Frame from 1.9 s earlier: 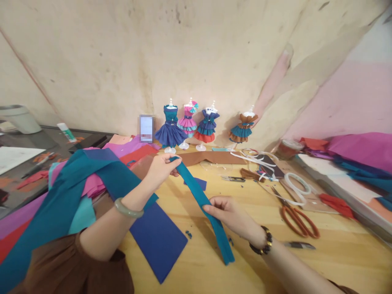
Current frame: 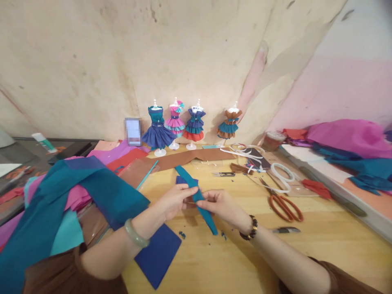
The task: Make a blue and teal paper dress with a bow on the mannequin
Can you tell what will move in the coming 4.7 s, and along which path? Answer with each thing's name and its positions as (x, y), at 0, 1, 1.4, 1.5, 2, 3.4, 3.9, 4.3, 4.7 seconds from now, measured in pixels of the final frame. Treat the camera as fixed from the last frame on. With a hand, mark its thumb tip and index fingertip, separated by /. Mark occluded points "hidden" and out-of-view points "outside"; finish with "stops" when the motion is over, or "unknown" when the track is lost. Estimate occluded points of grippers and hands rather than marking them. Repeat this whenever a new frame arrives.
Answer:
teal paper strip: (198, 198) (171, 167) (164, 158) (168, 159) (169, 165) (174, 167) (183, 170) stops
small dark thread snips: (224, 174) (224, 174) (224, 174) (224, 174) (217, 189) (210, 207) stops
left hand: (202, 187)/(199, 192) (180, 171)/(173, 162) (174, 164)/(166, 154) (179, 168)/(172, 160) (180, 172)/(175, 163) (187, 177)/(181, 168) (200, 188)/(193, 177) (201, 189)/(192, 171) (201, 189)/(192, 170)
right hand: (195, 203)/(199, 206) (276, 224)/(261, 222) (241, 189)/(231, 184) (234, 180)/(223, 177) (216, 185)/(211, 189) (206, 193)/(197, 202) (206, 192)/(197, 201) (206, 191)/(208, 206) (207, 194)/(209, 202)

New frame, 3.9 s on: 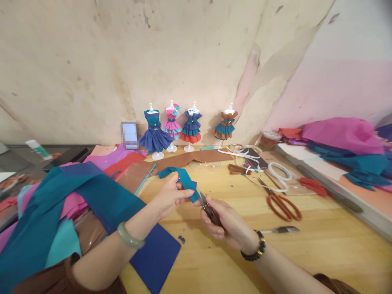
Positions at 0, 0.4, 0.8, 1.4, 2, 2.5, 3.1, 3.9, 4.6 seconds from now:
left hand: (198, 191)/(191, 180) (199, 192)/(190, 174) (199, 192)/(190, 173) (199, 192)/(190, 174) (200, 193)/(190, 173) (199, 193)/(190, 172) (199, 193)/(190, 173) (199, 192)/(190, 171) (199, 194)/(191, 176)
right hand: (204, 195)/(196, 204) (204, 194)/(207, 208) (205, 196)/(208, 205) (205, 196)/(205, 200) (205, 196)/(204, 199) (205, 196)/(202, 198) (204, 196)/(205, 201) (205, 197)/(203, 198) (205, 197)/(203, 198)

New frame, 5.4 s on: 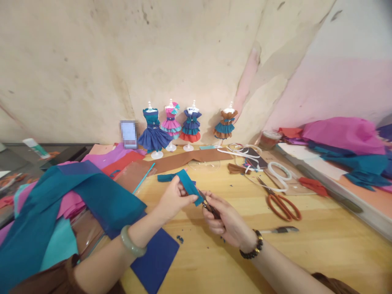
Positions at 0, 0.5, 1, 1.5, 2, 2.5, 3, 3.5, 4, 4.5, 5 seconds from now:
teal paper strip: (182, 175) (183, 176) (183, 176) (184, 177) (184, 178) (185, 179) (185, 179) stops
left hand: (201, 197)/(192, 174) (203, 200)/(191, 172) (203, 201)/(192, 172) (204, 202)/(193, 173) (204, 203)/(194, 174) (205, 205)/(195, 175) (206, 206)/(196, 173) (201, 194)/(197, 185) (201, 198)/(198, 184) (202, 199)/(199, 186) (203, 200)/(200, 187)

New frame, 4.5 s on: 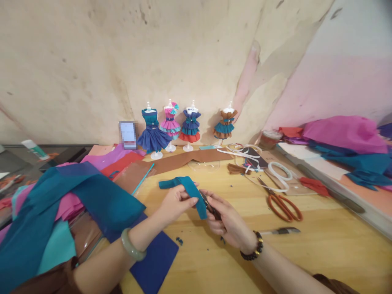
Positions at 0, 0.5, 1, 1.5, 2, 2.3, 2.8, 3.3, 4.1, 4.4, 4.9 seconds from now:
teal paper strip: (187, 182) (186, 182) (187, 183) (188, 185) (189, 186) (189, 187) (189, 190) stops
left hand: (201, 200)/(199, 187) (202, 201)/(199, 188) (204, 204)/(201, 192) (206, 206)/(203, 198) (205, 206)/(202, 200) (199, 195)/(199, 202) (200, 199)/(200, 204) (200, 200)/(200, 204) (199, 202)/(200, 204) (200, 203)/(200, 205) (202, 206)/(202, 207)

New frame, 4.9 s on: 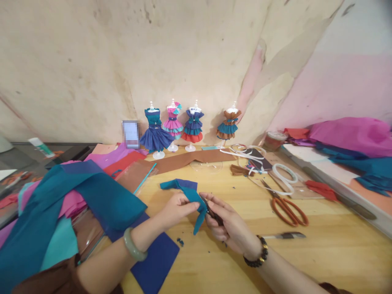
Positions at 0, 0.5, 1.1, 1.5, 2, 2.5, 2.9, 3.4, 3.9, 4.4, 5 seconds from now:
teal paper strip: (192, 194) (192, 195) (193, 195) (191, 194) (185, 184) (186, 184) (186, 184) (191, 187) (192, 188) stops
small dark thread snips: (212, 212) (212, 213) (210, 210) (208, 211) (218, 205) (209, 211) (211, 209) stops
left hand: (204, 207)/(204, 209) (204, 207)/(205, 210) (202, 205)/(204, 204) (196, 193)/(195, 184) (193, 189)/(189, 174) (194, 191)/(191, 177) (194, 191)/(190, 177) (197, 195)/(194, 181) (199, 197)/(196, 183) stops
right hand: (207, 200)/(200, 197) (207, 199)/(200, 198) (199, 212)/(211, 222) (198, 213)/(205, 220) (212, 193)/(211, 202) (205, 200)/(208, 216) (206, 198)/(211, 213) (205, 198)/(207, 209) (209, 198)/(209, 208) (209, 198)/(210, 205) (209, 198)/(210, 204)

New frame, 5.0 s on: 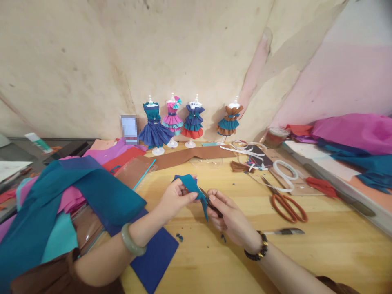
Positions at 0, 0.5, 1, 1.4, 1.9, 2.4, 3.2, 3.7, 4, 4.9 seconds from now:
teal paper strip: (192, 186) (192, 186) (191, 185) (191, 185) (191, 188) (192, 188) (193, 190) (194, 191) (194, 193) (195, 195)
left hand: (200, 194)/(196, 179) (201, 195)/(192, 169) (202, 196)/(191, 168) (202, 197)/(192, 169) (198, 189)/(192, 171) (202, 196)/(194, 174) (204, 198)/(196, 174) (204, 198)/(197, 175) (201, 190)/(199, 184) (205, 199)/(204, 191)

